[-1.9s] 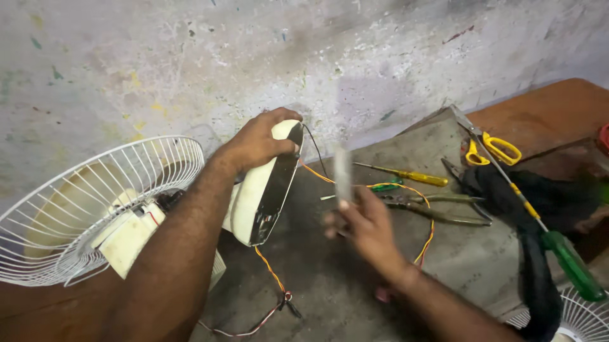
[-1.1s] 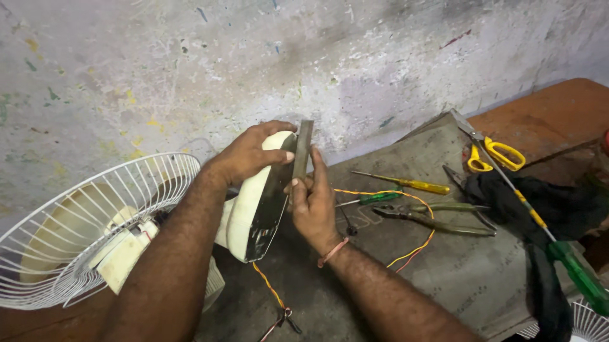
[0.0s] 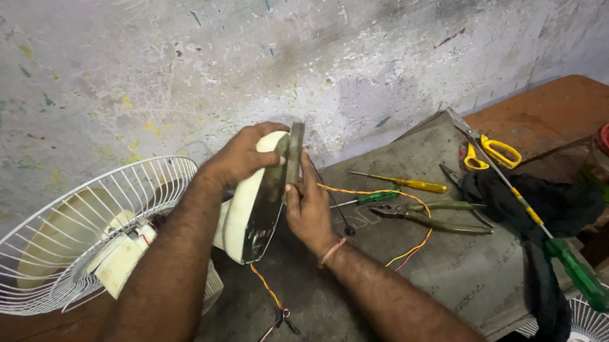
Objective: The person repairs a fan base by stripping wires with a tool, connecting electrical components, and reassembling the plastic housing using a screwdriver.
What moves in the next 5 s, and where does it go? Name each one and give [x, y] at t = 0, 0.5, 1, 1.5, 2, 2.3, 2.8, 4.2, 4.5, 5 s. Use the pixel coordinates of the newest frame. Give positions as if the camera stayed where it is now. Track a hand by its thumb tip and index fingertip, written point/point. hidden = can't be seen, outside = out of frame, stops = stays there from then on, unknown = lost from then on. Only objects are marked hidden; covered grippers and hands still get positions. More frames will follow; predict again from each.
flat metal blade: [295, 156] [292, 164] [294, 152] [296, 144] [290, 155] [297, 145] [296, 148] [430, 181] stops
short green-handled screwdriver: [366, 199] [366, 199] [366, 199] [366, 199] [366, 199] [366, 199] [366, 199] [363, 198] [365, 198] [362, 165]
left hand: [282, 163]/[289, 133] [277, 158]/[284, 130] [282, 163]/[288, 135] [281, 164]/[288, 137] [282, 164]/[289, 136] [283, 168]/[289, 140] [283, 167]/[288, 140] [285, 170]/[295, 142] [286, 170]/[298, 143] [285, 173]/[305, 140]
right hand: [290, 186]/[308, 150] [292, 195]/[304, 158] [288, 185]/[307, 149] [291, 181]/[310, 147] [288, 182]/[307, 146] [292, 181]/[311, 147] [291, 181]/[309, 148] [382, 190]/[379, 184] [375, 196]/[372, 188] [377, 172]/[379, 161]

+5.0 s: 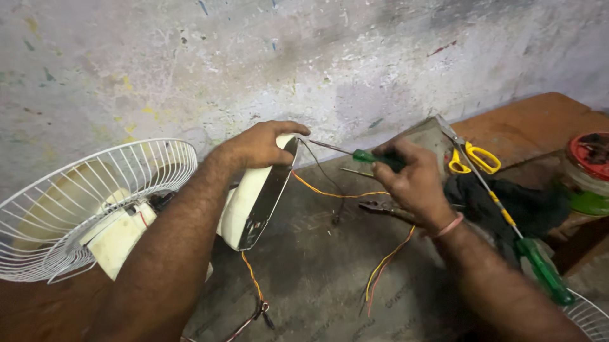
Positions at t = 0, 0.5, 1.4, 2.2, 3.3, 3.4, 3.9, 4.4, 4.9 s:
short green-handled screwdriver: [364, 157] [353, 160] [352, 164] [353, 162] [355, 159] [356, 159] [354, 163] stops
left hand: [287, 162]/[307, 133] [288, 166]/[308, 140] [290, 166]/[307, 142] [288, 159]/[294, 135] [288, 160]/[309, 144] [288, 161]/[309, 144] [288, 159]/[308, 144] [289, 160]/[310, 145] [288, 161]/[307, 140]
right hand: [377, 166]/[379, 155] [365, 169]/[366, 159] [367, 178]/[364, 169] [355, 171]/[356, 155] [360, 168]/[360, 159] [361, 167]/[363, 159] [358, 170]/[359, 160] [358, 170]/[361, 164] [356, 169]/[360, 166]

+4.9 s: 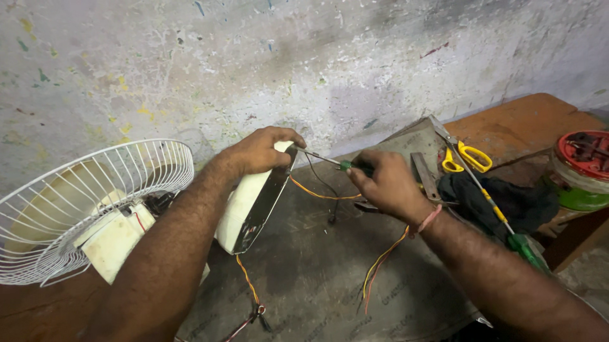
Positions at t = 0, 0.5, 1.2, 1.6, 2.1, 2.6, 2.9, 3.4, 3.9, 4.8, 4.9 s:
flat metal blade: [424, 177] [424, 177] [424, 177] [417, 163] [369, 140] [307, 147] [301, 148] [300, 148] [297, 148] [318, 172] [316, 150]
short green-handled screwdriver: [347, 165] [350, 162] [366, 169] [389, 197] stops
left hand: [283, 162]/[302, 142] [285, 161]/[297, 131] [284, 158]/[294, 139] [283, 155]/[294, 142] [281, 158]/[294, 141] [282, 158]/[289, 140] [283, 159]/[288, 141] [283, 159]/[288, 142] [283, 159]/[287, 131] [284, 158]/[287, 139] [283, 160]/[287, 140]
right hand: [350, 171]/[355, 167] [352, 171]/[358, 168] [366, 175]/[370, 169] [415, 169]/[424, 168] [374, 156]/[377, 148] [310, 153]/[315, 149] [303, 154]/[311, 149] [304, 152]/[308, 149] [301, 153]/[308, 151] [313, 152]/[308, 147] [321, 139]/[322, 134]

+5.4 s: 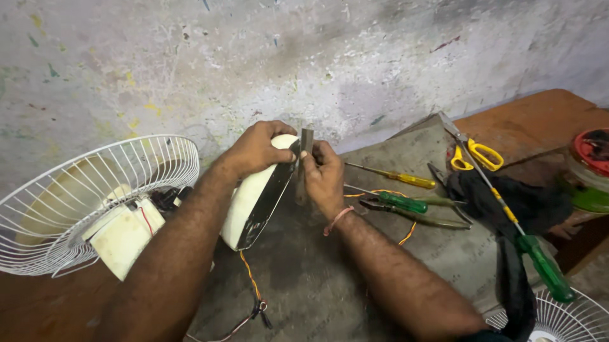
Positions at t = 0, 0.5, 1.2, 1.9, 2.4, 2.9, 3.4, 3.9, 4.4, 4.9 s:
cream fan with base and white wire guard: [258, 193] [262, 190] [260, 189] [257, 185] [245, 174] stops
flat metal blade: [304, 165] [300, 166] [296, 168] [305, 166] [311, 159] [288, 118] [284, 125] [285, 127] [282, 133] [281, 144]
left hand: [291, 159]/[294, 138] [292, 155]/[296, 135] [287, 153]/[293, 134] [281, 147]/[287, 123] [254, 133]/[262, 103] [255, 135]/[264, 107] stops
right hand: [303, 151]/[303, 146] [305, 154]/[304, 154] [302, 156]/[304, 159] [308, 156]/[308, 145] [310, 163]/[316, 149] [285, 127]/[295, 100] [283, 133]/[290, 109] [284, 134]/[291, 111] [283, 138]/[289, 114] [280, 136]/[286, 119]

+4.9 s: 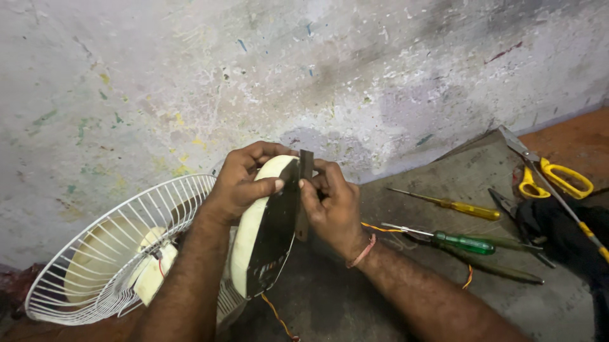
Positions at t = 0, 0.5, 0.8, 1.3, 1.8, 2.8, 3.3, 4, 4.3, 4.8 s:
cream fan with base and white wire guard: [264, 226] [262, 229] [264, 229] [267, 230] [281, 233] [312, 236] stops
flat metal blade: [304, 190] [303, 198] [302, 201] [311, 201] [344, 176] [360, 199] [358, 198] [357, 196] [356, 198] [354, 199]
left hand: [278, 184]/[290, 155] [275, 184]/[285, 154] [280, 187]/[291, 157] [282, 188]/[293, 160] [309, 198]/[317, 174] [343, 201]/[343, 191] stops
right hand: [303, 181]/[309, 164] [301, 194]/[307, 178] [305, 182]/[311, 170] [312, 192]/[320, 178] [345, 184]/[347, 173] [366, 202]/[367, 201] [364, 200]/[365, 198] [362, 198]/[364, 195] [359, 199]/[360, 199] [357, 202]/[359, 195]

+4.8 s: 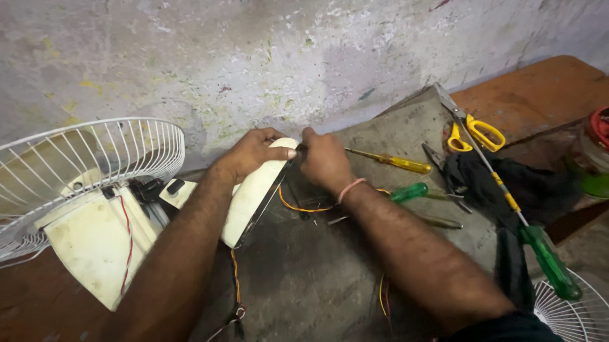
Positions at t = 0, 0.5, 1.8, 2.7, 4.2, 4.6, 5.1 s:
flat metal blade: [302, 150] [353, 176] [324, 143] [319, 164] [314, 159] stops
left hand: [292, 154]/[290, 144] [292, 152]/[290, 143] [294, 184]/[281, 135] [315, 158]/[319, 160] [315, 159]/[309, 152] [315, 158]/[315, 158] [315, 157]/[312, 153]
right hand: [305, 153]/[308, 145] [300, 153]/[301, 150] [324, 144]/[326, 136] [320, 171]/[323, 158] stops

